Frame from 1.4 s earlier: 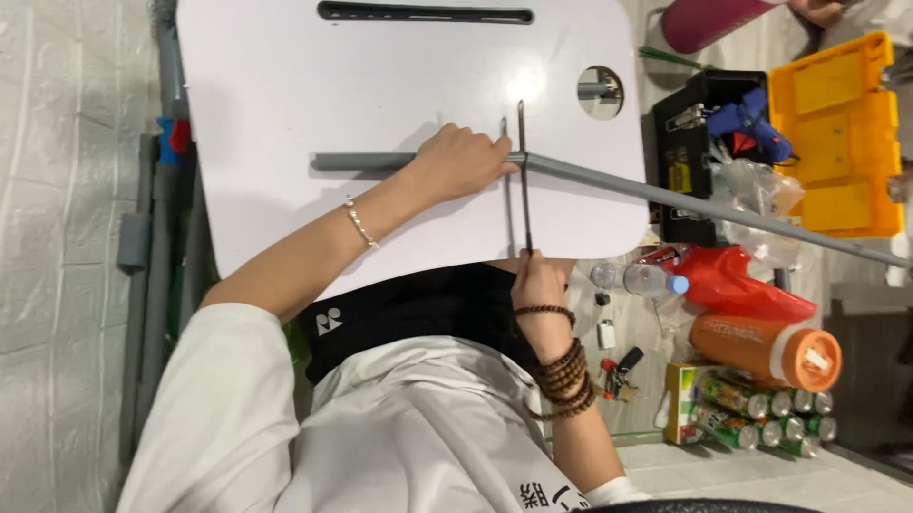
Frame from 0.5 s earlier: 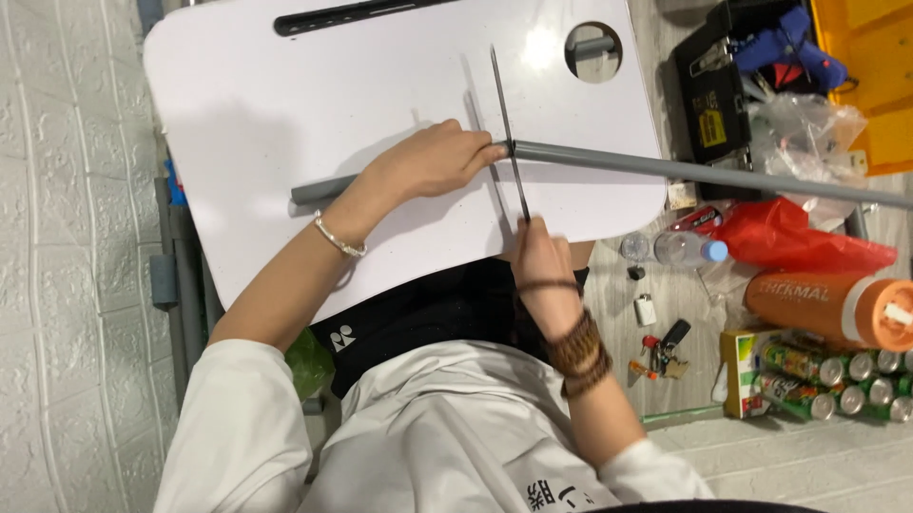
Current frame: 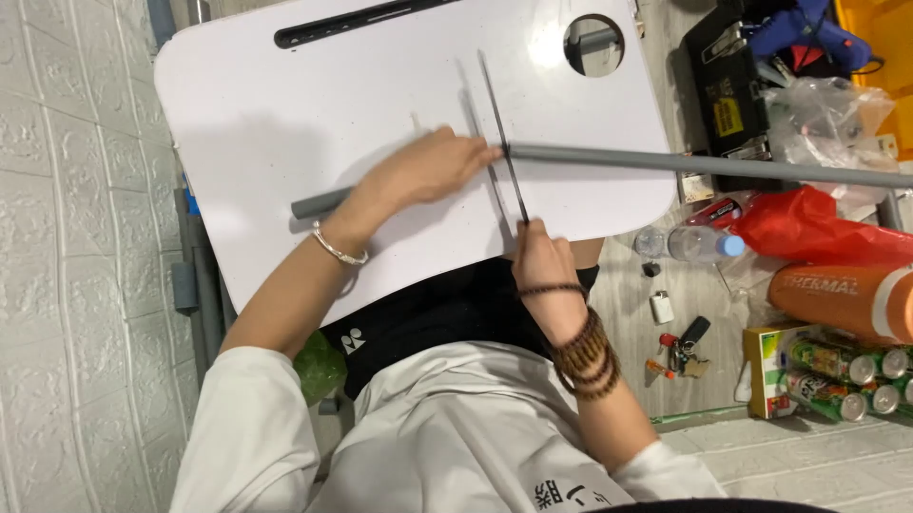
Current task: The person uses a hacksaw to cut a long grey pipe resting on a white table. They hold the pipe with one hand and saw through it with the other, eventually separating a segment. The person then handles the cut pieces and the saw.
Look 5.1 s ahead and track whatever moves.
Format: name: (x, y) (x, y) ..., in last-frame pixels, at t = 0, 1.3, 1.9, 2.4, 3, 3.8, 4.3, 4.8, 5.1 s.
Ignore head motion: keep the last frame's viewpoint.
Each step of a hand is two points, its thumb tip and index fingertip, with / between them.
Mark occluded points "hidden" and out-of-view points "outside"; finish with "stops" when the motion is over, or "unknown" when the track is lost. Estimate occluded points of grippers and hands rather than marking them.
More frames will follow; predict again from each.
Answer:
hacksaw blade with black handle: (506, 154) (516, 196) (500, 193) (501, 186) (493, 178) (481, 186) (471, 213) (472, 186) (477, 222)
long grey pipe: (628, 160) (612, 186) (605, 195) (621, 195) (619, 209) (620, 238) (605, 227) (597, 233) (600, 253)
left hand: (497, 144)/(465, 175) (483, 202)/(477, 180) (481, 219)/(489, 195) (463, 211)/(477, 187) (478, 219)/(471, 205) (489, 233)/(468, 239) (466, 220)/(441, 239) (479, 242)/(461, 248) (479, 245)/(451, 268)
right hand: (517, 229)/(523, 241) (537, 291)/(527, 266) (512, 290)/(507, 280) (506, 258)/(511, 275) (499, 253)/(499, 252) (494, 252)/(497, 268) (496, 293)/(491, 299) (490, 275)/(491, 277) (496, 291)/(493, 297)

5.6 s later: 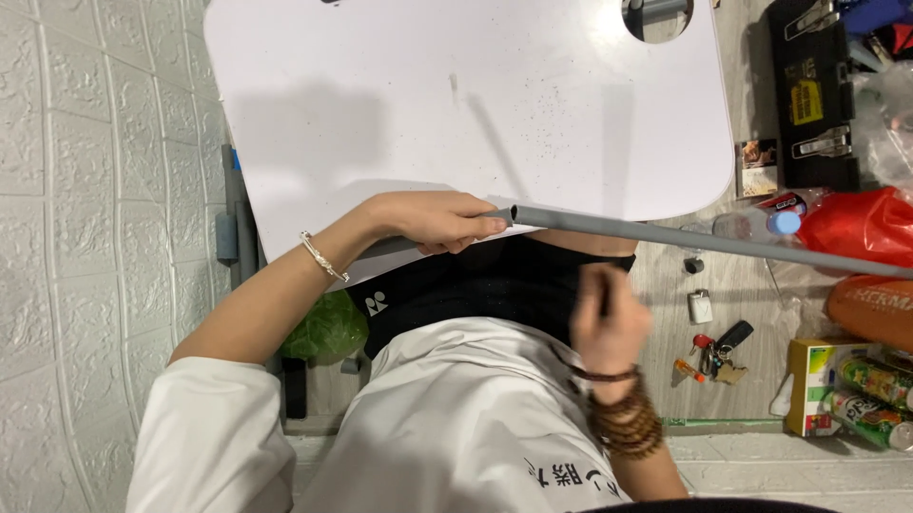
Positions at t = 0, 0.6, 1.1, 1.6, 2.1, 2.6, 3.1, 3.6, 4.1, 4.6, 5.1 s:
hacksaw blade with black handle: (613, 214) (669, 170) (704, 163) (659, 175) (630, 181) (626, 173) (617, 133) (682, 91) (491, 167) (490, 143) (495, 147)
long grey pipe: (635, 232) (648, 231) (632, 195) (597, 197) (619, 216) (704, 205) (696, 160) (626, 142) (611, 144) (613, 151) (600, 158)
left hand: (498, 227)/(476, 243) (507, 224)/(494, 243) (504, 205)/(509, 177) (460, 198)/(522, 161) (394, 196)/(488, 169) (457, 234)/(481, 202) (481, 191)/(496, 170) (476, 178)/(477, 157) (474, 179)/(472, 158) (473, 182)/(471, 164) (474, 179)/(469, 165)
right hand: (589, 273)/(588, 266) (659, 235)/(687, 222) (691, 220)/(717, 211) (692, 229)/(709, 208) (705, 236)/(705, 202) (706, 218)/(707, 184) (680, 168)/(681, 148) (670, 155)/(671, 131) (514, 256)/(516, 199) (506, 245)/(512, 182) (512, 243)/(513, 179)

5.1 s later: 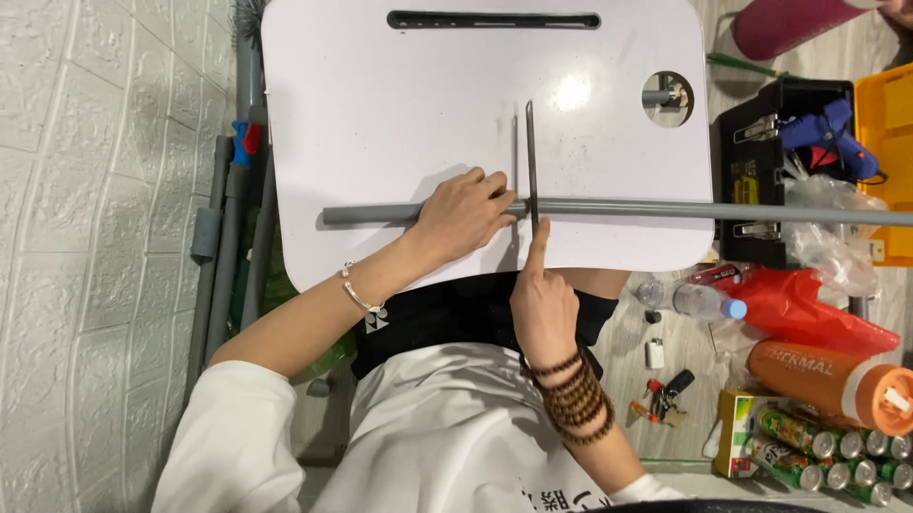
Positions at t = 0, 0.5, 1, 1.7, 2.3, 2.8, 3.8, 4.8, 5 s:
hacksaw blade with black handle: (534, 185) (532, 167) (530, 201) (888, 229) (852, 257) (619, 192) (693, 109) (657, 203) (657, 203)
long grey pipe: (628, 209) (619, 203) (707, 221) (752, 221) (710, 242) (522, 201) (201, 166) (223, 161) (223, 161)
short grey pipe segment: hidden hidden (420, 198) (459, 183) (484, 182) (472, 183) stops
left hand: (511, 212)/(505, 198) (510, 211)/(510, 197) (506, 202)/(505, 186) (557, 181)/(562, 157) (445, 202)/(437, 183) (389, 296)/(365, 255) (179, 306)/(173, 313) (534, 195)/(531, 157) (522, 193)/(518, 173)
right hand: (535, 275)/(548, 217) (526, 263)/(542, 204) (535, 285)/(551, 233) (796, 232)/(776, 252) (825, 221)/(811, 237) (591, 152)/(568, 178) (665, 203)/(654, 185) (598, 208)/(608, 194) (566, 190)/(572, 181)

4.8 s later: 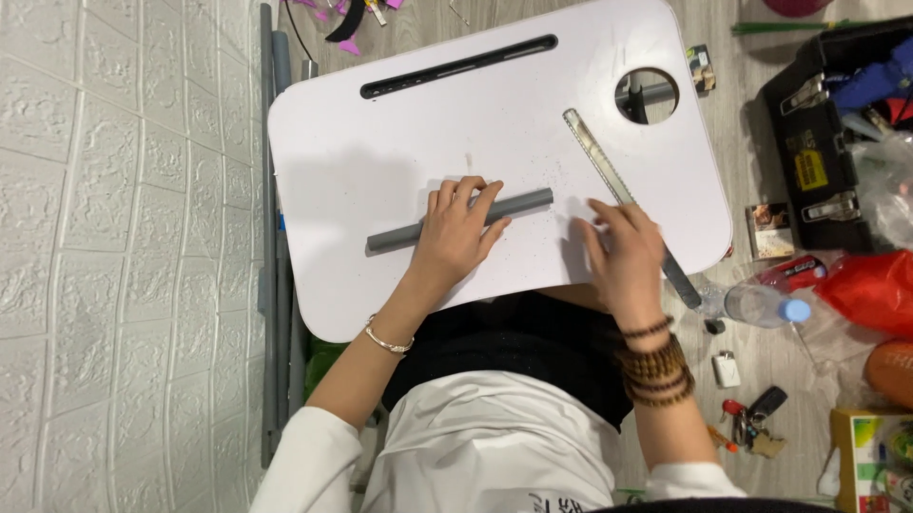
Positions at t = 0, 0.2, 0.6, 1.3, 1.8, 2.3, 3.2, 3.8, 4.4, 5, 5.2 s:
hacksaw blade with black handle: (631, 208) (631, 208) (631, 208) (613, 194) (638, 207) (702, 289) (535, 247) (471, 267) (541, 175) (641, 192) (609, 118)
short grey pipe segment: (459, 221) (457, 219) (432, 228) (390, 192) (386, 199) (386, 199) (354, 209) (318, 205) (325, 221) stops
left hand: (506, 217)/(498, 182) (497, 217)/(494, 198) (472, 238)/(472, 220) (416, 191)/(427, 165) (466, 360)/(470, 332) (480, 358)/(490, 344) (354, 221)/(349, 205) (311, 217)/(307, 200) (326, 231)/(319, 217) stops
right hand: (580, 219)/(589, 203) (543, 206)/(550, 197) (537, 240)/(533, 239) (630, 256)/(646, 229) (639, 244)/(639, 234) (664, 248)/(651, 246) (552, 257)/(538, 246) (497, 272)/(482, 264) (534, 174)/(543, 179) (620, 192)/(603, 192) (583, 129)/(571, 132)

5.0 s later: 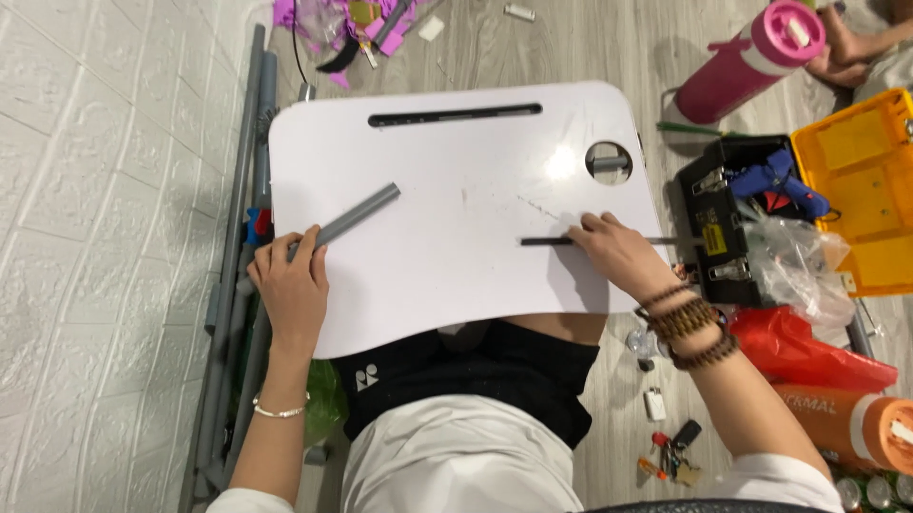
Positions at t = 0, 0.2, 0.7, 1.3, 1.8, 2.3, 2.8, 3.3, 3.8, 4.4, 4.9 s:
hacksaw blade with black handle: (606, 241) (582, 179) (534, 261) (580, 190) (478, 225) (488, 177) (455, 213) (633, 66) (362, 224) (473, 203) (454, 211)
short grey pipe segment: (322, 235) (320, 233) (316, 235) (316, 237) (311, 227) (297, 223) (295, 224) (299, 224) (287, 226) (293, 222) (297, 222)
left hand: (321, 243)/(315, 230) (321, 244)/(315, 230) (319, 242)/(315, 228) (319, 245)/(313, 230) (307, 240)/(301, 226) (295, 238)/(285, 224) (292, 238)/(283, 224) (293, 240)/(282, 225) (282, 241)/(271, 227) (288, 238)/(279, 225) (292, 238)/(282, 224)
right hand: (589, 239)/(574, 238) (560, 185)/(549, 187) (502, 252)/(495, 248) (548, 180)/(547, 178) (472, 220)/(465, 216) (481, 174)/(476, 170) (439, 169)/(445, 175) (629, 50)/(617, 64) (376, 166)/(380, 181) (484, 152)/(484, 162) (466, 161)/(478, 165)

